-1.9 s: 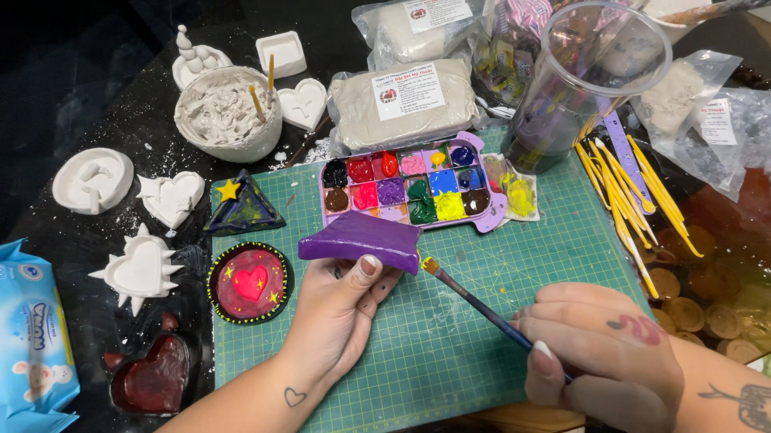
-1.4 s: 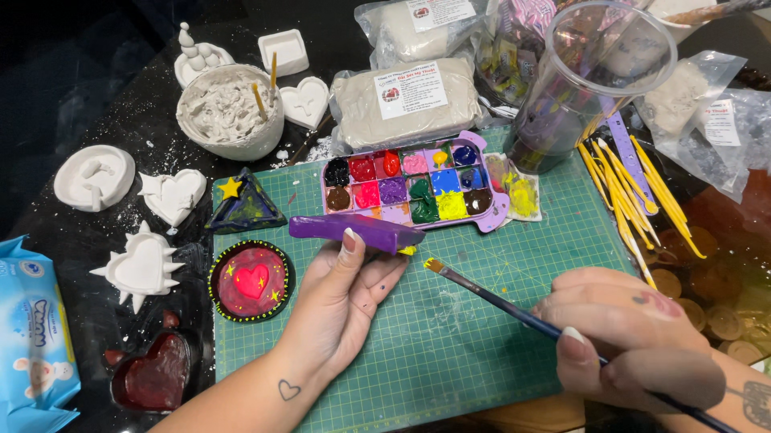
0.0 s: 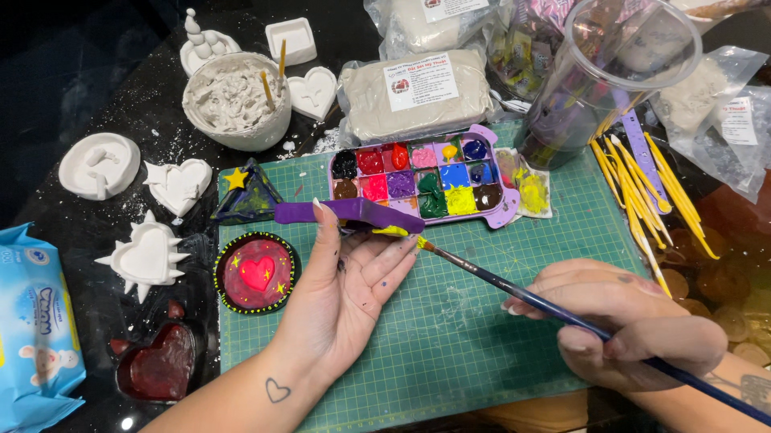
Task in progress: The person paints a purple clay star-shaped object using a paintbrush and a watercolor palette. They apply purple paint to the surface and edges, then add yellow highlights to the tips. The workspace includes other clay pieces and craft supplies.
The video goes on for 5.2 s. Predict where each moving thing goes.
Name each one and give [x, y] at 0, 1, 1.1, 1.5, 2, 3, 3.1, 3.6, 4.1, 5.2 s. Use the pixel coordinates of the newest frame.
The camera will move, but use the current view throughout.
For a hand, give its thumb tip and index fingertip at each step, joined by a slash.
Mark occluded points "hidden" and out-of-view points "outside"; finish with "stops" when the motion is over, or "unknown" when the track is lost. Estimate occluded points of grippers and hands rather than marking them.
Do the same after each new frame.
purple clay star-shaped dish: [355, 215] [372, 223] [375, 224] [370, 231] [373, 236] stops
blue-handled paintbrush: [564, 315] [598, 257] [598, 263] [598, 309] [598, 301] [603, 305] [607, 309] [603, 318] stops
left hand: [319, 212]/[381, 198] [333, 223]/[401, 207] [327, 224]/[407, 206] [322, 245]/[398, 203] [327, 252]/[397, 206] [328, 252]/[401, 205] [328, 249]/[396, 211] [330, 251]/[397, 212] [324, 257]/[398, 210] [323, 256]/[398, 208]
right hand: [564, 329]/[520, 306] [595, 238]/[641, 248] [597, 243]/[646, 252] [612, 298]/[676, 305] [599, 292]/[658, 299] [606, 293]/[667, 304] [619, 294]/[682, 309] [619, 307]/[683, 319] [626, 306]/[690, 322] [617, 301]/[673, 321]

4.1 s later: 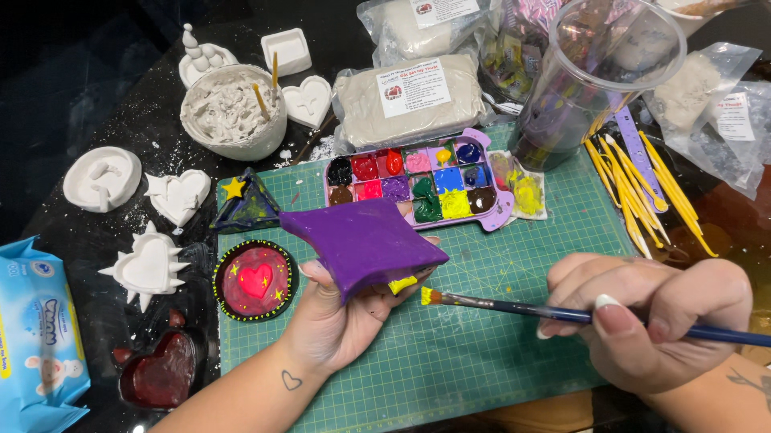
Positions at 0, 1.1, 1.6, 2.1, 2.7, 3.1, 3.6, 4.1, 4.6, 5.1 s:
purple clay star-shaped dish: [365, 244] [364, 245] [366, 245] [353, 235] [355, 240] [355, 238] [390, 264] [404, 272] stops
blue-handled paintbrush: [590, 318] [586, 317] [587, 320] [567, 327] [538, 341] [532, 341] [674, 229] [662, 208] [655, 205] [652, 205]
left hand: [313, 262]/[389, 214] [313, 261]/[389, 212] [316, 261]/[389, 211] [353, 261]/[373, 232] [362, 263]/[371, 227] [365, 256]/[372, 236] [405, 321]/[368, 210] [405, 326]/[401, 212] [376, 296]/[414, 235] [382, 292]/[415, 244]
right hand: [609, 304]/[672, 319] [600, 300]/[655, 319] [597, 307]/[658, 323] [578, 327]/[643, 345] [549, 349]/[549, 354] [546, 352]/[603, 366] [735, 209]/[712, 257] [700, 191]/[736, 196] [696, 183]/[728, 197] [692, 184]/[719, 196]

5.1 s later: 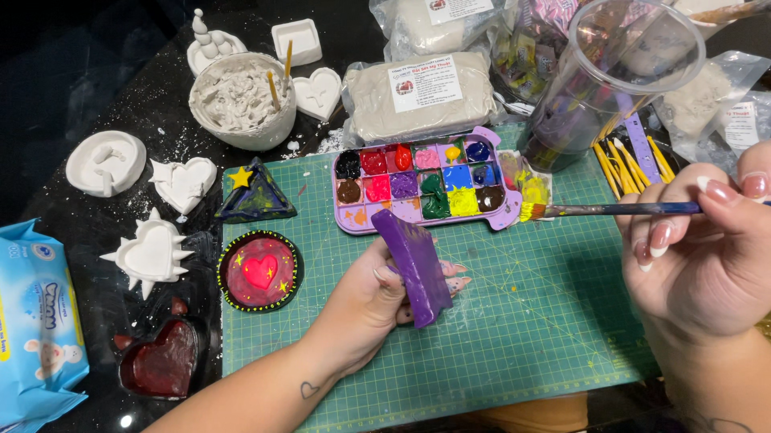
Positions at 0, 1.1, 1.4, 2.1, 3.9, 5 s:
purple clay star-shaped dish: [412, 266] [402, 266] [405, 268] [403, 266] [364, 246] [375, 248]
blue-handled paintbrush: [669, 208] [662, 212] [660, 212] [632, 219] outside [669, 25]
left hand: [396, 285]/[425, 240] [380, 252]/[412, 240] [394, 249]/[402, 242] [377, 246]/[395, 230] [296, 219]/[393, 213] [314, 212]/[406, 210]
right hand: [709, 188]/[737, 201] [698, 191]/[729, 200] [695, 192]/[729, 200] [655, 193]/[697, 196] outside [637, 23]/[635, 50]

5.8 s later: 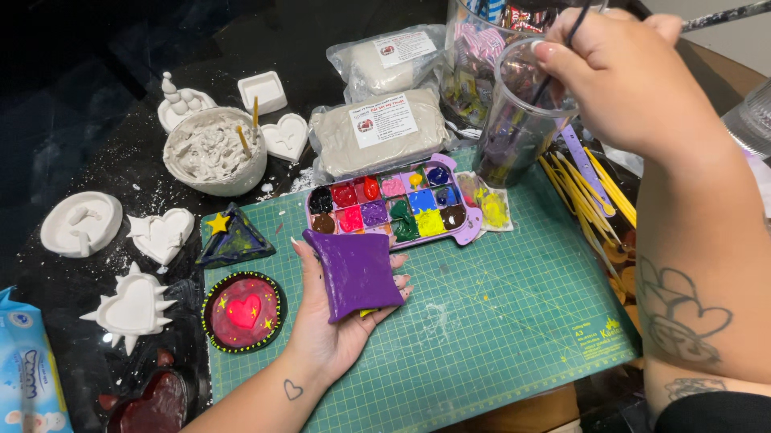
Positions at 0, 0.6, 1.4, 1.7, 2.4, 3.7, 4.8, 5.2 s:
purple clay star-shaped dish: [355, 273] [351, 272] [365, 270] [363, 273] [361, 276] [368, 276] [397, 313] [389, 299]
blue-handled paintbrush: [557, 63] [622, 66] [607, 120] stops
left hand: [297, 246]/[382, 238] [292, 251]/[377, 237] [295, 249]/[396, 240] [296, 253]/[380, 230] [294, 256]/[382, 237] [286, 260]/[393, 230] [306, 264]/[413, 252] [291, 263]/[398, 241]
right hand: [542, 43]/[553, 73] [620, 47]/[601, 41] [439, 356]/[429, 207] [382, 382]/[368, 248] [383, 399]/[369, 283] [421, 346]/[405, 199] [421, 345]/[379, 275] [441, 381]/[394, 248]

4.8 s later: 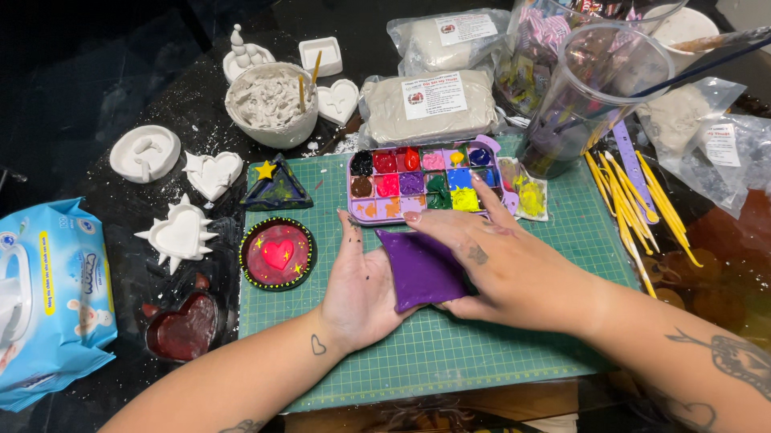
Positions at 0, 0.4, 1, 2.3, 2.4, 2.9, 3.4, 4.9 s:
purple clay star-shaped dish: [423, 269] [417, 256] [407, 251] stops
blue-handled paintbrush: [666, 84] [666, 84] [666, 84] [666, 84] [666, 84] [661, 61] [627, 52] [631, 45]
left hand: [344, 210]/[446, 218] [332, 206]/[434, 204] [320, 202]/[432, 196] [318, 198]/[425, 188] [318, 201]/[429, 195] [327, 197]/[425, 189] stops
right hand: [441, 305]/[414, 226] [457, 338]/[435, 197] [475, 320]/[453, 175] [574, 180]/[571, 162] [659, 126]/[673, 124] [674, 18]/[639, 61] [625, 8]/[621, 62] [632, 17]/[625, 39]

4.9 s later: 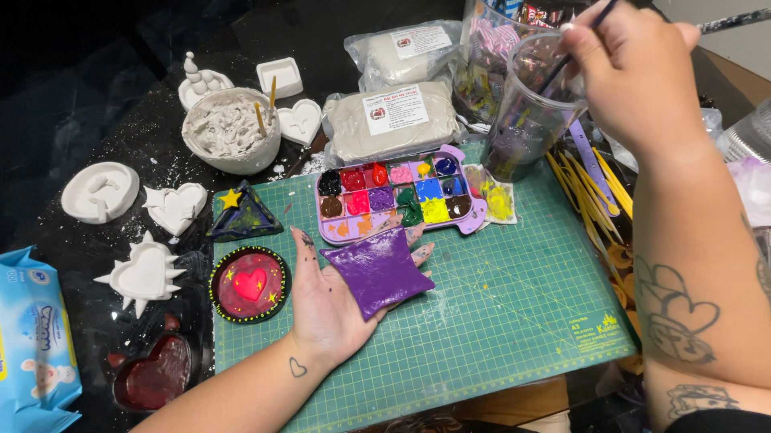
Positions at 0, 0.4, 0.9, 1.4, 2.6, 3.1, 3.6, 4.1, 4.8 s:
purple clay star-shaped dish: [378, 271] [376, 269] [376, 269] [380, 272] [378, 267] [377, 268] [378, 266] [376, 261] [366, 254]
blue-handled paintbrush: [569, 57] [582, 54] [643, 46] [636, 220] [620, 137] [596, 172] [617, 170] [591, 156] [575, 176]
left hand: [293, 227]/[391, 209] [291, 226]/[391, 210] [291, 226]/[390, 208] [293, 228]/[391, 211] [294, 225]/[391, 205] [295, 224]/[392, 207] [296, 225]/[388, 206] [285, 230]/[386, 209] [274, 228]/[376, 210]
right hand: [570, 27]/[566, 47] [604, 16]/[593, 36] [700, 5]/[685, 29] [645, 226]/[654, 242] [609, 117]/[609, 140] [559, 151]/[553, 193] [590, 135]/[576, 189] [660, 135]/[605, 158] [631, 157]/[591, 181]

